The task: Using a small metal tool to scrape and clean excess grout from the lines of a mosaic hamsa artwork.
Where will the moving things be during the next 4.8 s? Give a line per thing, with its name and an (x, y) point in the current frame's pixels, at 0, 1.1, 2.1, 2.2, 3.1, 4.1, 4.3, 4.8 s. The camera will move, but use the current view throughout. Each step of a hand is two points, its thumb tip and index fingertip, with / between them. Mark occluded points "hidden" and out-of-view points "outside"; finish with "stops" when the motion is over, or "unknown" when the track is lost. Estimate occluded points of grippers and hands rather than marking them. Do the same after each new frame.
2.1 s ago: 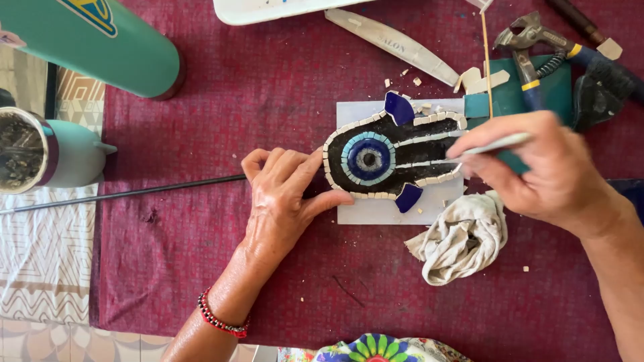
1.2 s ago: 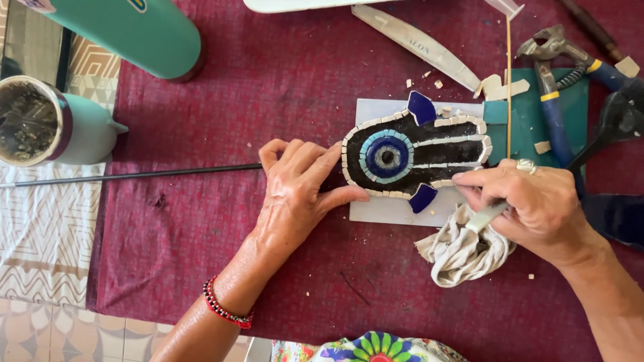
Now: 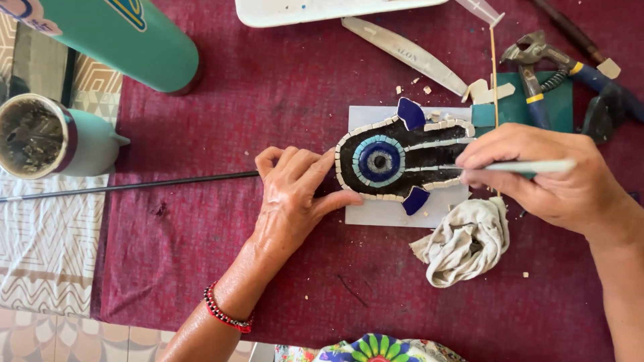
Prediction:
small pale green metal tool: (506, 167) (469, 170) (479, 163) (475, 165) (477, 177) (476, 178) (482, 184) (487, 185)
right hand: (468, 184)/(472, 170) (452, 187)/(457, 161) (458, 182)/(466, 161) (456, 183)/(462, 164) (456, 187)/(465, 165) (459, 189)/(463, 165) (460, 191)/(466, 172) (464, 184)/(474, 174)

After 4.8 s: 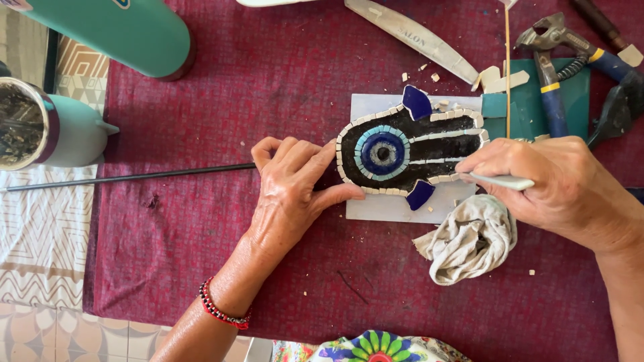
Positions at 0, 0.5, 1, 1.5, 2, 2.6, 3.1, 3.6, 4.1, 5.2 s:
small pale green metal tool: (497, 180) (497, 180) (498, 160) (483, 165) (495, 176) (494, 176) (495, 174) (506, 157) (487, 161) (498, 164)
right hand: (472, 178)/(484, 168) (474, 175)/(486, 166) (466, 185)/(485, 152) (460, 183)/(473, 155) (464, 183)/(483, 166) (464, 178)/(482, 163) (463, 175)/(485, 164) (475, 174)/(493, 151) (463, 181)/(474, 154) (466, 180)/(489, 155)

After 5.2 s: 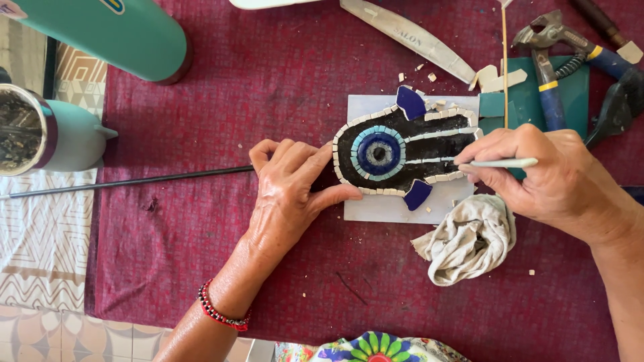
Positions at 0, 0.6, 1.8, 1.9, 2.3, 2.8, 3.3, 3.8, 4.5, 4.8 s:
small pale green metal tool: (496, 164) (486, 158) (485, 162) (489, 163) (479, 165) (491, 177) (492, 178) (491, 178) (491, 173) (492, 170)
right hand: (464, 180)/(487, 155) (464, 179)/(473, 155) (464, 178)/(474, 146) (464, 181)/(477, 148) (462, 178)/(466, 154) (463, 180)/(477, 163) (463, 177)/(477, 164) (463, 173)/(482, 161) (458, 179)/(483, 162) (458, 178)/(488, 160)

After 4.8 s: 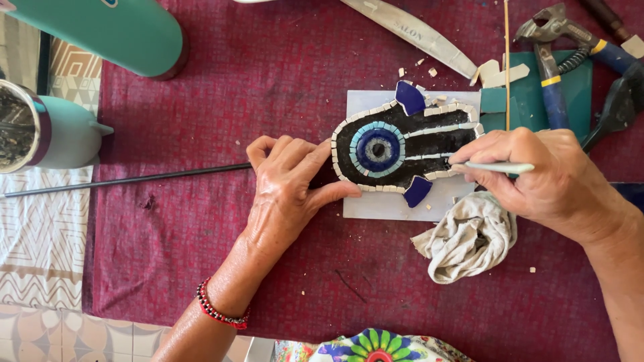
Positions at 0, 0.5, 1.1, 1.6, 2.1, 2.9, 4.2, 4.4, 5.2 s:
small pale green metal tool: (493, 167) (501, 157) (485, 158) (481, 164) (493, 155) (480, 168) (499, 156) (490, 154) (480, 167)
right hand: (458, 175)/(488, 157) (465, 171)/(493, 147) (462, 177)/(475, 147) (461, 170)/(476, 145) (463, 165)/(485, 137) (459, 173)/(472, 152) (467, 168)/(493, 145) (465, 169)/(477, 141) (463, 166)/(468, 155)

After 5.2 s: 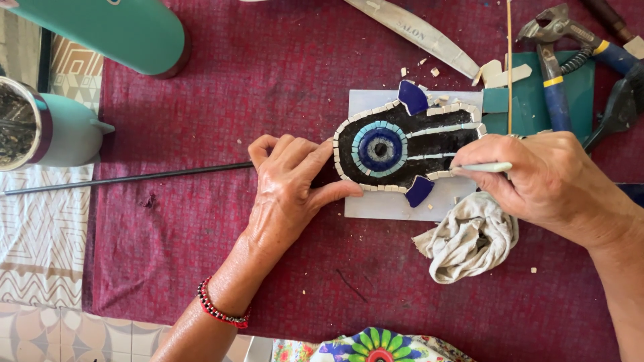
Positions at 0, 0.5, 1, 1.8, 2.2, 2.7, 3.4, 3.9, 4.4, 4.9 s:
small pale green metal tool: (482, 167) (492, 160) (487, 158) (486, 156) (495, 154) (486, 155) (492, 150) (477, 145) (487, 163) (487, 161)
right hand: (465, 166)/(470, 155) (470, 163)/(480, 141) (464, 169)/(472, 145) (469, 161)/(476, 145) (471, 158)/(480, 138) (462, 169)/(471, 145) stops

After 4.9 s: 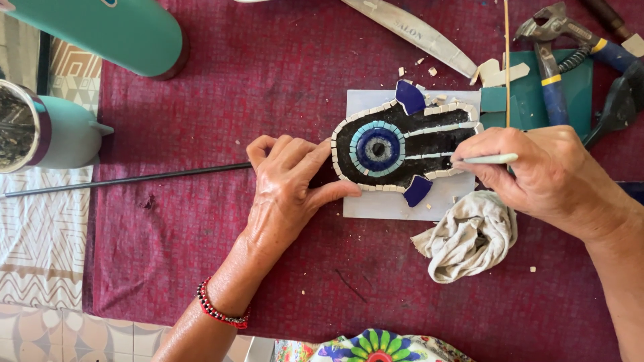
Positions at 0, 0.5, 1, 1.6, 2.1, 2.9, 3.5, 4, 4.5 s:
small pale green metal tool: (485, 160) (478, 151) (479, 163) (491, 153) (474, 153) stops

